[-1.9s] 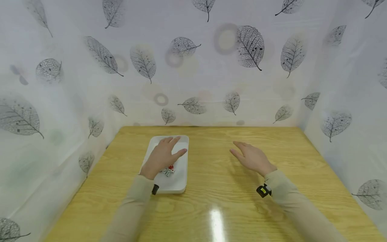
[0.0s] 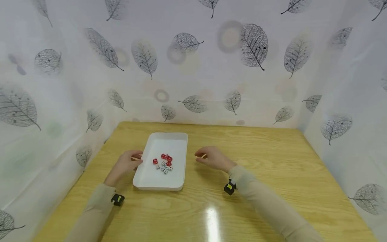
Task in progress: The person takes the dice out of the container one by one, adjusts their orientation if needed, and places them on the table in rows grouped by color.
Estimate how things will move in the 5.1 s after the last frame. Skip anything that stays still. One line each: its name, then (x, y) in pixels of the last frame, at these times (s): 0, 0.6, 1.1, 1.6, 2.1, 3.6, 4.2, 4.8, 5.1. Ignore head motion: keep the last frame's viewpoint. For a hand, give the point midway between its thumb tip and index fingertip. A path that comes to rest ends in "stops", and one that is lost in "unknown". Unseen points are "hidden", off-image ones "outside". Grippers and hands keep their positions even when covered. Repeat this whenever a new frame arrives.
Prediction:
small red die: (170, 159) (170, 159) (170, 159) (170, 159) (171, 159) (193, 142) (199, 149) stops
right hand: (195, 158) (183, 157) (174, 154) (170, 159) (169, 161) (189, 145) (197, 152) stops

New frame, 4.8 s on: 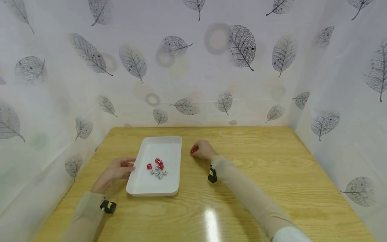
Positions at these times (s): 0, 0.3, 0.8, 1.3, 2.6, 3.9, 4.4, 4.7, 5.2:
red die with white pips: (160, 162) (160, 162) (160, 162) (160, 162) (161, 162) (165, 152) (174, 146) (181, 145) (196, 144)
right hand: (191, 154) (191, 154) (193, 152) (185, 148) (162, 163) (162, 155) (172, 149) (180, 147) (194, 145)

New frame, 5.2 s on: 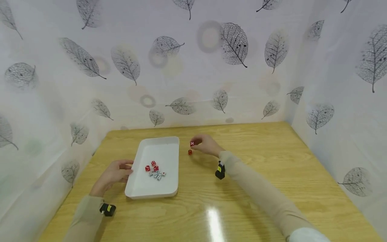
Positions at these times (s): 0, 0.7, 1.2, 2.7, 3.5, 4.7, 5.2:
red die with white pips: (192, 143) (203, 146) (202, 149) hidden (202, 151) stops
right hand: (190, 145) (201, 149) (201, 152) (198, 151) (166, 153) (155, 160) (155, 166)

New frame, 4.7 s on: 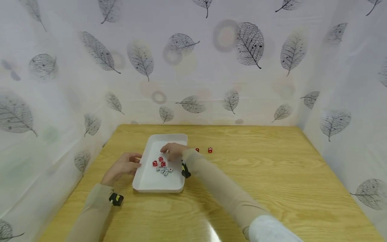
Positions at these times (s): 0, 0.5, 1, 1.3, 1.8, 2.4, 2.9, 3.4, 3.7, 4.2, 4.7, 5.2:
red die with white pips: (161, 159) (162, 159) (167, 158) (170, 155) (170, 151) (182, 147) (194, 145) (208, 143) (214, 142) (224, 147) stops
right hand: (164, 156) (163, 162) (167, 161) (168, 159) (169, 155) (180, 149) (192, 149) (205, 145) (212, 145) (221, 150) stops

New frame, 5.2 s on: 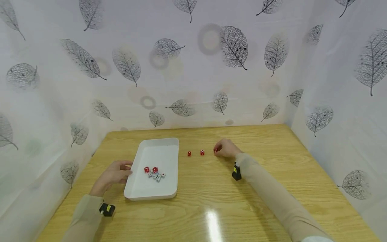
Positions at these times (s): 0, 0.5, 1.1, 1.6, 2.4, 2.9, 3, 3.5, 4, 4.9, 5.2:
right hand: (214, 153) (212, 153) (212, 153) (213, 148) (190, 147) (171, 150) (169, 150) (161, 159) (156, 166) (153, 173) (154, 174)

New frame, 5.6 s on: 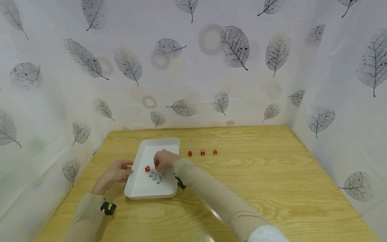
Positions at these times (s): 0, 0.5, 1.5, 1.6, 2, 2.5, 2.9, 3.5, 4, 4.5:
red die with white pips: (157, 165) (162, 158) (174, 151) (176, 151) (184, 149) (198, 147) (207, 146) (222, 144) (226, 150) (226, 151)
right hand: (156, 169) (160, 162) (172, 154) (174, 154) (182, 153) (196, 149) (205, 148) (220, 146) (225, 152) (224, 153)

